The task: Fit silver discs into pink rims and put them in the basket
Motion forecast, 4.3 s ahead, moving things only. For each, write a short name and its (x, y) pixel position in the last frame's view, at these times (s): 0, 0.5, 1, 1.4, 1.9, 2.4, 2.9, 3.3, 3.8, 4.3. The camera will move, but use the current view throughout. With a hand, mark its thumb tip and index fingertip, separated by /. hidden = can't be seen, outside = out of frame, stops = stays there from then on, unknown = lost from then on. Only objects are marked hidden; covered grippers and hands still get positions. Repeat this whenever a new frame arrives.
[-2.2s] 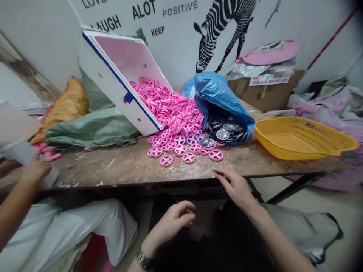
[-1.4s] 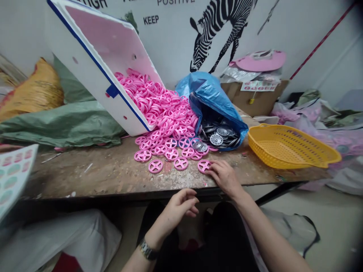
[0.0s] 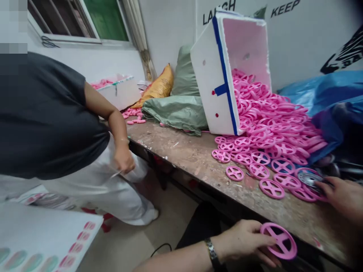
pink spoked rim: (278, 240) (273, 240) (266, 233) (260, 209) (268, 214) (274, 220) (287, 229) (286, 234) (286, 241) (296, 246)
silver disc: hidden hidden (317, 178) (325, 183) (283, 218) (274, 224) (285, 233) (284, 238) (284, 245) (294, 250)
left hand: (282, 245)/(279, 244) (278, 246)/(273, 247) (272, 235)/(268, 235) (261, 211)/(259, 208) (273, 217)/(270, 210) (277, 225)/(276, 217) (286, 232)/(286, 235) (283, 230)/(282, 237) (283, 247)/(281, 246) (290, 251)/(287, 249)

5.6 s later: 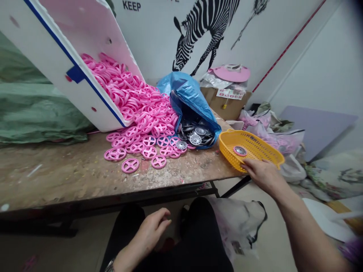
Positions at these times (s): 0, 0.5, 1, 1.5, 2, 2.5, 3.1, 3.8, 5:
pink spoked rim: (159, 161) (159, 161) (159, 161) (159, 161) (159, 161) (160, 162) (169, 183) (173, 194) (174, 201)
silver disc: hidden hidden hidden (196, 152) (197, 158) (203, 158) (185, 180) (175, 193) (174, 203)
silver disc: (181, 145) (181, 145) (176, 146) (191, 161) stops
left hand: (168, 221)/(170, 221) (169, 221)/(171, 219) (161, 225)/(164, 224) (162, 225)/(165, 224) (166, 214)/(169, 213) (166, 168)/(159, 161) (170, 191)/(168, 181) (175, 201)/(175, 193) (176, 208)/(179, 195)
right hand: (243, 165)/(243, 167) (196, 152)/(194, 149) (178, 147)/(181, 143) (194, 150)/(197, 155) (195, 157)/(198, 161) (204, 158)/(204, 157) (185, 178)/(186, 180) (176, 192)/(178, 184) (175, 199)/(176, 198)

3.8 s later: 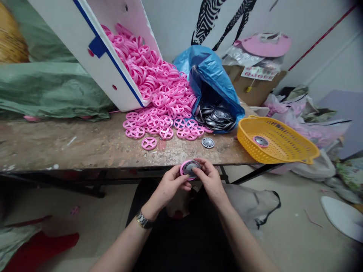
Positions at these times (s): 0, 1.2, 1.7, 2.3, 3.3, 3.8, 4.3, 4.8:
pink spoked rim: (189, 170) (189, 177) (194, 176) (255, 142) (267, 148) stops
silver disc: (191, 169) (190, 178) (195, 179) (254, 145) hidden hidden hidden hidden
pink spoked rim: (197, 131) (197, 131) (197, 131) (197, 131) (196, 129) (183, 163) (183, 169) (182, 169)
left hand: (192, 175)/(191, 170) (192, 183)/(194, 172) (194, 182)/(194, 167) (199, 186)/(199, 168) (190, 182)/(193, 177) (185, 160)/(185, 159) (182, 167)/(183, 168) (182, 169)/(183, 167)
right hand: (193, 168)/(194, 162) (191, 175)/(191, 174) (195, 175)/(194, 175) (251, 146)/(251, 139) (199, 134)/(198, 134) (187, 170)/(186, 172) (201, 146)/(205, 139) (212, 142)/(210, 143)

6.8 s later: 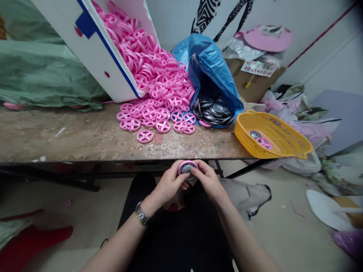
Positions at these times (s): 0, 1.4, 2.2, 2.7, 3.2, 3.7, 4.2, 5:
pink spoked rim: (188, 168) (271, 147) stops
pink spoked rim: (180, 127) (180, 127) (175, 155) (176, 164) (176, 166) (178, 162) (184, 166) (190, 170)
silver disc: hidden hidden hidden hidden hidden (189, 156) (187, 167) (190, 171)
left hand: (189, 173)/(190, 165) (185, 176)/(188, 169) (175, 152)/(176, 148) (176, 158)/(177, 158) (178, 161)/(177, 158) (180, 162)/(179, 156) (185, 168)/(186, 161) (192, 175)/(193, 172)
right hand: (191, 169)/(188, 167) (191, 133)/(195, 122) (176, 162)/(174, 146) (219, 114)/(216, 106) (224, 106)/(221, 106) (189, 154)/(192, 154) (188, 166)/(187, 161) (190, 171)/(192, 171)

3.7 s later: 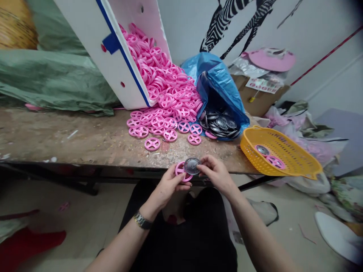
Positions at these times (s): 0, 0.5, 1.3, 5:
pink spoked rim: (183, 172) (189, 176) (196, 182) (253, 149)
silver disc: (192, 165) (190, 178) (195, 183) (253, 148)
left hand: (187, 173)/(186, 166) (192, 180)/(193, 172) (199, 187)/(199, 183) unknown
right hand: (196, 165)/(199, 165) (194, 178)/(193, 171) (197, 183)/(198, 183) unknown

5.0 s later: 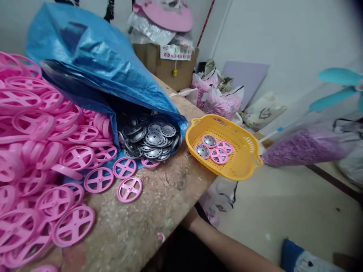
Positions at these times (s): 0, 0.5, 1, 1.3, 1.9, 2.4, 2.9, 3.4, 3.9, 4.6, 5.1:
pink spoked rim: (150, 162) (150, 162) (150, 162) (150, 162) (147, 167) (130, 229) (135, 230) (139, 228) (142, 235) (138, 223) (158, 238)
silver disc: hidden hidden hidden hidden hidden hidden (165, 160) (151, 215) (137, 251) (166, 225) (161, 247)

